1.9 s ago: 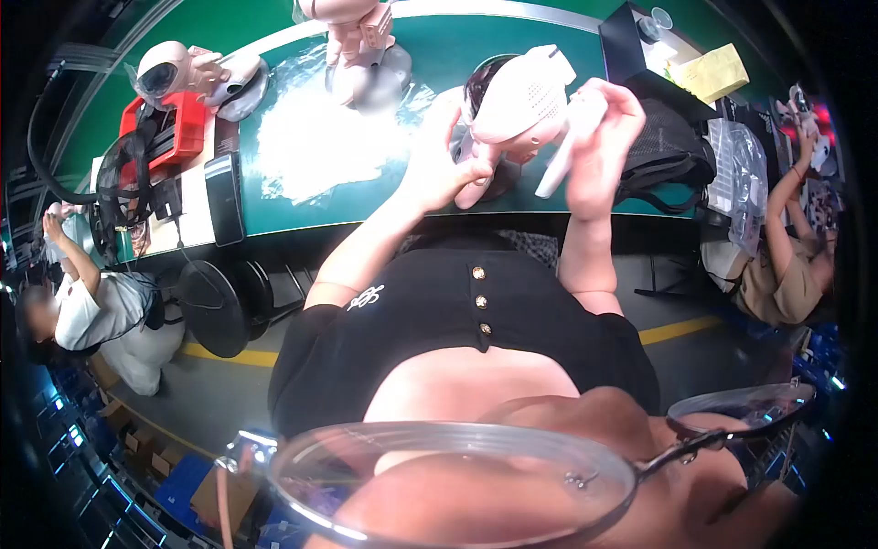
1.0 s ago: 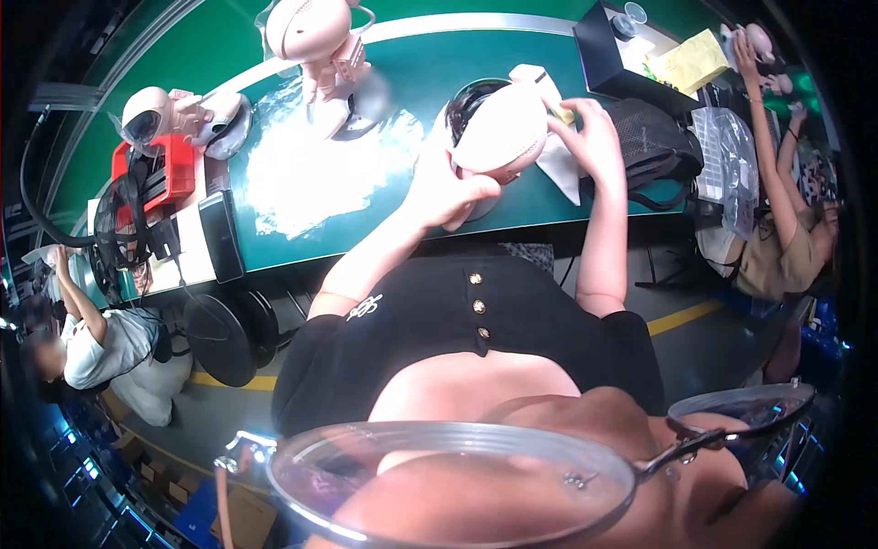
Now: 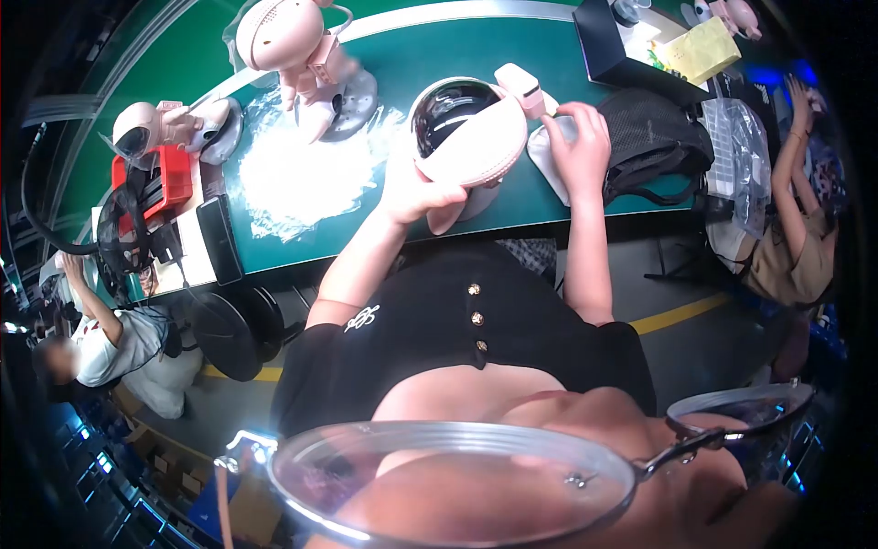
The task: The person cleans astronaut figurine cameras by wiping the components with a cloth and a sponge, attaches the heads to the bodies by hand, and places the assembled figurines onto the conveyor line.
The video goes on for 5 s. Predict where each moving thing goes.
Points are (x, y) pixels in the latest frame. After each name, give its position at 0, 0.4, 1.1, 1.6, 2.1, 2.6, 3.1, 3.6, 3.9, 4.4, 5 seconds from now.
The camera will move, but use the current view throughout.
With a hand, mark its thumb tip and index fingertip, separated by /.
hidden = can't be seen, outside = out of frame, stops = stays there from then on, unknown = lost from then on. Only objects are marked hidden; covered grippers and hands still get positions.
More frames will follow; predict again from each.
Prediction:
pink astronaut figurine: (466, 141) (483, 164) (506, 187) (459, 169) (468, 195) (475, 171) (441, 181) (367, 102) outside outside (227, 74)
pink astronaut figurine: (305, 62) (305, 62) (305, 62) (305, 62) (305, 62) (305, 62) (305, 62) (305, 62) (306, 61) (308, 58) (391, 58)
white wiping cloth: (547, 159) (574, 156) (506, 170) (557, 188) (528, 169) stops
clear plastic film: (235, 41) (235, 41) (235, 41) hidden hidden hidden hidden hidden hidden (237, 34) (326, 35)
left hand: (464, 191)/(456, 113) (430, 167)/(472, 124) (425, 174)/(471, 124) (440, 200)/(425, 135) (493, 219)/(471, 165) (492, 220)/(466, 159) (502, 210)/(469, 117) (348, 142)/(288, 121) (312, 124)/(265, 117) (327, 125)/(281, 107) (405, 130)/(376, 105)
right hand: (547, 119)/(563, 112) (579, 142)/(584, 132) (504, 200)/(498, 195) (506, 213)/(582, 144) (609, 131)/(568, 75) (563, 152)/(589, 47) (467, 175)/(537, 82) (490, 47)/outside outside outside (357, 92)/outside

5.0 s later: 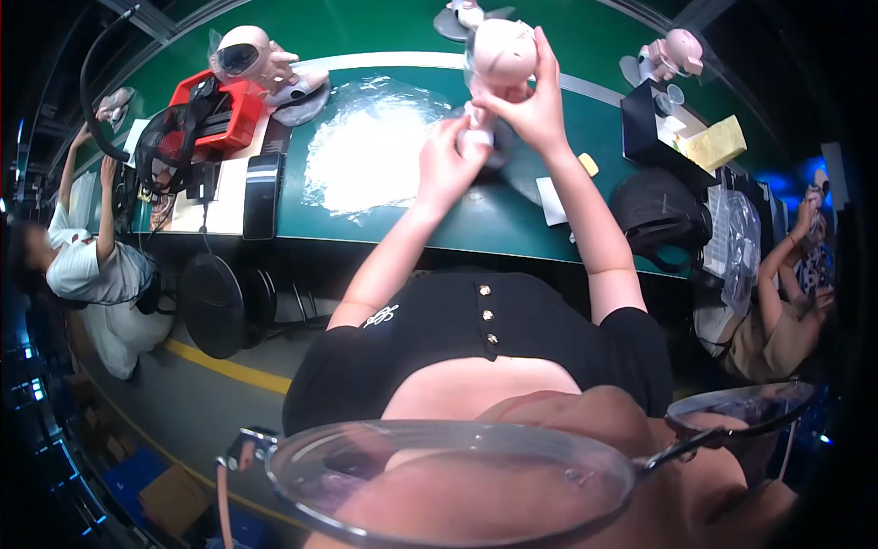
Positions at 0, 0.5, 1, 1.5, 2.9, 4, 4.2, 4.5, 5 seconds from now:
pink astronaut figurine: (494, 89) (530, 124) (527, 131) (528, 142) (523, 144) (511, 143) stops
pink astronaut figurine: (665, 58) (665, 58) (665, 58) (665, 58) hidden (546, 22) (545, 13) (480, 29) (425, 89)
white wiping cloth: (551, 202) (551, 202) hidden hidden (556, 167) hidden hidden hidden (499, 238)
clear plastic film: (473, 48) (508, 89) (366, 106) hidden hidden hidden hidden hidden hidden
left hand: (485, 149)/(468, 122) (500, 94)/(495, 61) (359, 143)/(330, 117) (503, 199)/(479, 138) (522, 163)/(513, 119) (562, 51)/(529, 32) (549, 47)/(528, 32) (487, 55)/(474, 38) (435, 89)/(399, 63)
right hand: (473, 101)/(532, 32) (507, 135)/(566, 83) (506, 165)/(557, 94) (498, 166)/(560, 105) (565, 164)/(558, 153) (509, 216)/(520, 181) (510, 217)/(520, 182) (507, 217)/(519, 182) (514, 250)/(502, 236)

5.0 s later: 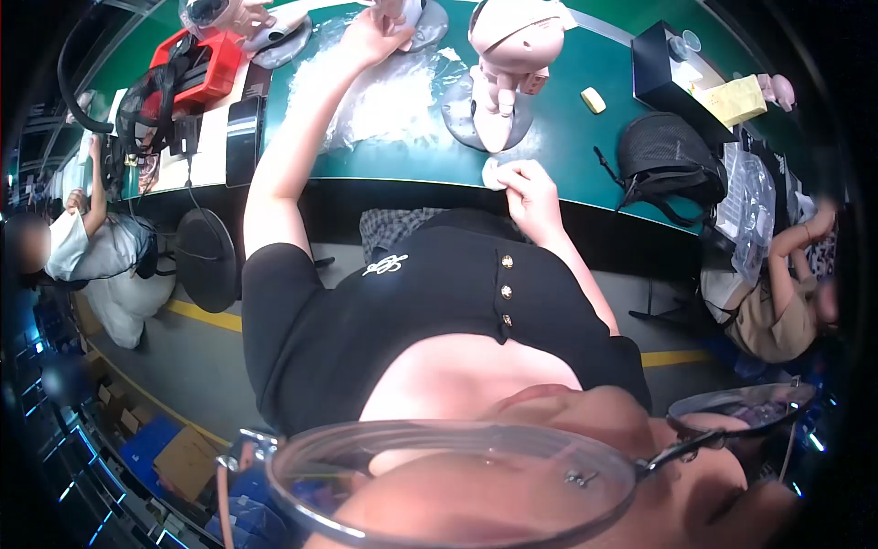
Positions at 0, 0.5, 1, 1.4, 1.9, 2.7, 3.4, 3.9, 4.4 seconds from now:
white wiping cloth: (495, 173) (445, 94) (456, 55) (497, 75) (550, 105) (487, 141) (467, 73) (537, 168) (588, 98)
left hand: (418, 14)/outside (456, 161)/(450, 121) (484, 151)/(468, 73) (470, 183)/(486, 151) (504, 171)/(499, 127) (439, 159)/(433, 123) (499, 138)/(500, 96) (499, 183)/(522, 158) (527, 58)/outside
right hand: (511, 185)/(497, 170) (467, 161)/(458, 139) (483, 136)/(514, 105) (485, 139)/(512, 108) (554, 117)/(554, 105) (497, 171)/(500, 156) (512, 143)/(513, 125) (550, 167)/(554, 155) (602, 87)/(595, 71)

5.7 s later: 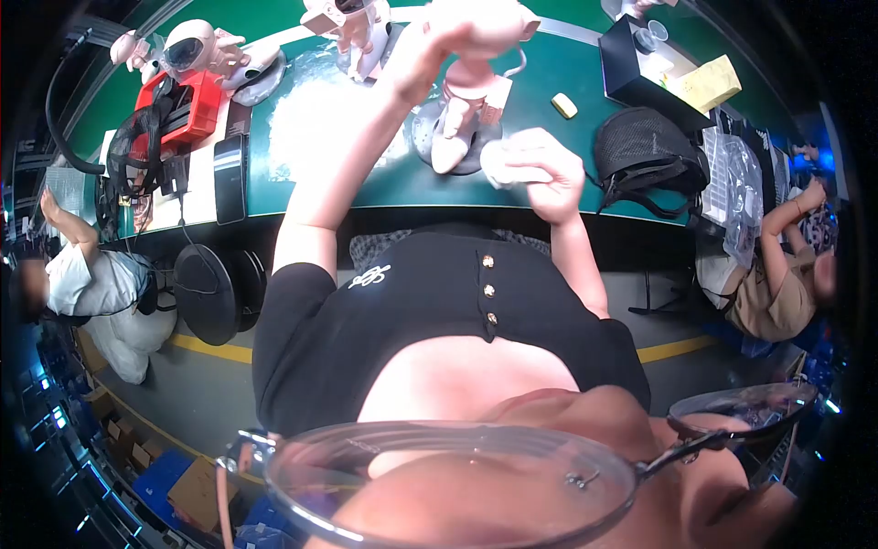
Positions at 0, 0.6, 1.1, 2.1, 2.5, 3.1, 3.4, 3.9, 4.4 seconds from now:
pink astronaut figurine: (469, 80) (524, 103) (514, 121) (506, 94) (506, 92) outside outside (284, 8) (284, 8)
pink astronaut figurine: (631, 5) (631, 5) (631, 5) (631, 5) (631, 5) (631, 5) (631, 5) outside outside
white wiping cloth: (508, 162) (496, 160) (482, 192) (551, 119) (556, 138) stops
left hand: (463, 29)/(471, 10) (524, 153)/(475, 29) (503, 171)/(501, 100) (487, 104)/(417, 41) (486, 164)/(470, 97) (468, 16)/(463, 1) outside (446, 9)/outside outside
right hand: (525, 165)/(505, 157) (505, 149)/(565, 75) (498, 181)/(564, 106) (561, 109)/(563, 91) (471, 135)/(553, 61) (495, 7)/outside outside outside outside

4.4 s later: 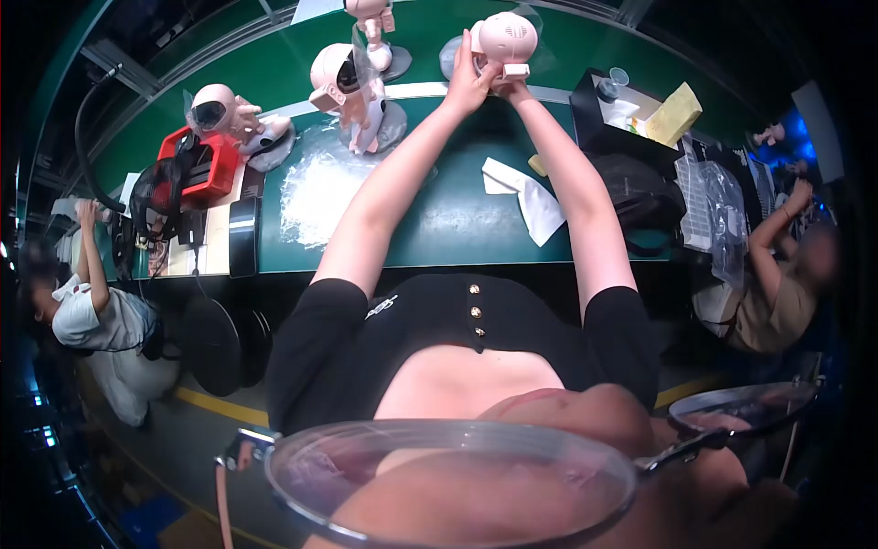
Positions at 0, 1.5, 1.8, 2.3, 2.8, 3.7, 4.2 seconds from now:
pink astronaut figurine: (497, 51) (422, 171) (462, 173) (479, 173) (470, 183) (472, 181) (470, 189)
white wiping cloth: (527, 196) (527, 196) (527, 196) (527, 196) (527, 196) (531, 146) (500, 216)
clear plastic film: (523, 19) (395, 132) (313, 185) hidden hidden hidden hidden
left hand: (505, 68)/(460, 30) (344, 136)/(387, 115) (339, 199)/(315, 176) (466, 252)/(439, 179) (493, 240)/(470, 174) (459, 245)/(460, 181) (461, 240)/(463, 186)
right hand: (477, 72)/(476, 51) (457, 190)/(495, 119) (505, 185)/(536, 119) (583, 152)/(554, 125) (488, 209)/(506, 129) (499, 153)/(491, 135) (505, 231)/(503, 219)

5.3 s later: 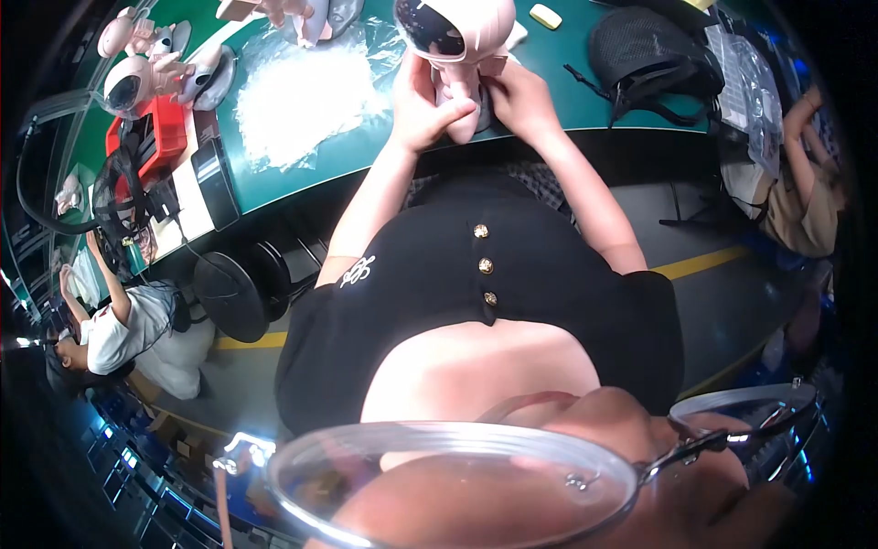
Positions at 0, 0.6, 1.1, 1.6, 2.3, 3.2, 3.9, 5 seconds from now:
pink astronaut figurine: (295, 14) (295, 14) (295, 14) (295, 14) (295, 14) (295, 14) outside (468, 16)
pink astronaut figurine: (457, 52) (464, 56) (432, 60) (444, 51) (505, 6) outside outside hidden
white wiping cloth: (505, 49) (452, 86) (406, 124) (396, 64) (409, 93) (385, 101) stops
left hand: (474, 105)/(439, 30) (441, 136)/(410, 51) (466, 159)/(433, 97) (481, 104)/(440, 23) (394, 94)/(392, 76) (347, 83)/(324, 58) (308, 17)/(225, 16) outside
right hand: (493, 86)/(477, 63) (487, 85)/(478, 72) (473, 134)/(460, 114) (427, 70)/outside outside unknown

